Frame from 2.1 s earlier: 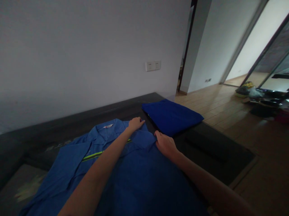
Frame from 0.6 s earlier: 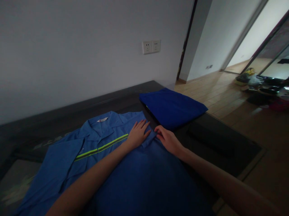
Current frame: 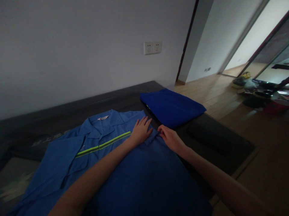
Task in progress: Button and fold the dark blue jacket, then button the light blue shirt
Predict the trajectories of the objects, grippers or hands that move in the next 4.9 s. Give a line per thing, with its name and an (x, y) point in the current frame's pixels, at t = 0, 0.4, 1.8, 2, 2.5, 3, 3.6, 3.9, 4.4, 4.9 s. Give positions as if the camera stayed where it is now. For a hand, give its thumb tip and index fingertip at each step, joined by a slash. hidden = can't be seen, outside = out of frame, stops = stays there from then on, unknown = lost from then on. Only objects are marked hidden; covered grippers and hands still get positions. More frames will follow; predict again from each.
left hand: (152, 128)/(152, 119) (155, 144)/(159, 133) (154, 133)/(153, 133) (156, 134)/(155, 134) (155, 141)/(158, 134) (157, 143)/(160, 132) (148, 120)/(148, 113) (148, 119)/(148, 112) (152, 118)/(147, 109) (157, 129)/(150, 119)
right hand: (162, 134)/(158, 133) (164, 131)/(162, 131) (162, 140)/(158, 139) (163, 143)/(158, 141) (166, 143)/(163, 142) (164, 142)/(163, 141) (153, 154)/(150, 138) unknown

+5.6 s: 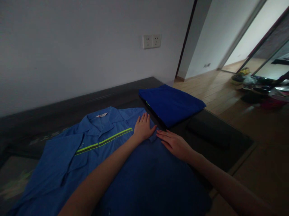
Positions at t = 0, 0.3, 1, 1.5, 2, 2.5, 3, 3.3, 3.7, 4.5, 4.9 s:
left hand: (156, 125)/(150, 115) (154, 123)/(154, 116) (149, 131)/(151, 129) (147, 133)/(150, 132) (147, 136)/(151, 132) (141, 109)/(140, 109) (142, 106)/(141, 107) (142, 107)/(140, 106) (142, 106)/(142, 105) (141, 105)/(141, 105) (144, 105)/(144, 104)
right hand: (163, 140)/(155, 135) (163, 136)/(159, 128) (162, 131)/(155, 126) (160, 131)/(159, 129) (162, 132)/(158, 131) (159, 132)/(156, 132) (162, 132)/(157, 134) (162, 132)/(159, 133) (161, 131)/(158, 131) (162, 130)/(160, 132) (162, 130)/(160, 133)

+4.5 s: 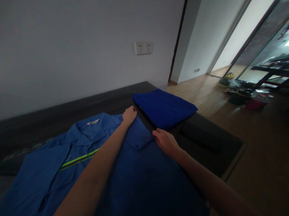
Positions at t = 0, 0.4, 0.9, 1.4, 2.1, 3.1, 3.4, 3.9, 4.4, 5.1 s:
light blue shirt with neon stripe: (103, 173) (103, 173) (102, 175) (103, 178) (102, 180) (97, 190) (98, 187) (95, 192) (94, 201) (96, 192)
left hand: (135, 110)/(135, 110) (137, 110)/(138, 109) (138, 110)/(138, 110) (143, 126)/(140, 118) (133, 122)/(137, 116) (121, 120)/(122, 115) (125, 123)/(123, 122) (124, 121)/(125, 118) (120, 122)/(124, 118) (121, 125)/(120, 120)
right hand: (156, 135)/(154, 138) (156, 136)/(154, 139) (158, 139)/(154, 139) (144, 147)/(140, 138) (141, 133)/(135, 128) (140, 141)/(137, 136) (144, 146)/(138, 143) (148, 134)/(143, 134) (138, 144)/(135, 141) (139, 172)/(129, 162)

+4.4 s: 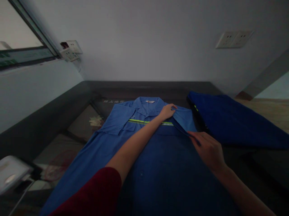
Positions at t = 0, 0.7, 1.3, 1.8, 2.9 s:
light blue shirt with neon stripe: (140, 152) (144, 148) (146, 148) (147, 143) (145, 142)
left hand: (173, 111)/(176, 109) (171, 114)/(171, 109) (169, 114)/(172, 109) (191, 120)/(190, 113) (182, 124)/(183, 116)
right hand: (192, 137)/(187, 133) (186, 158)/(178, 145) (189, 164)/(191, 144) (186, 146)/(188, 132) (186, 131)/(184, 123)

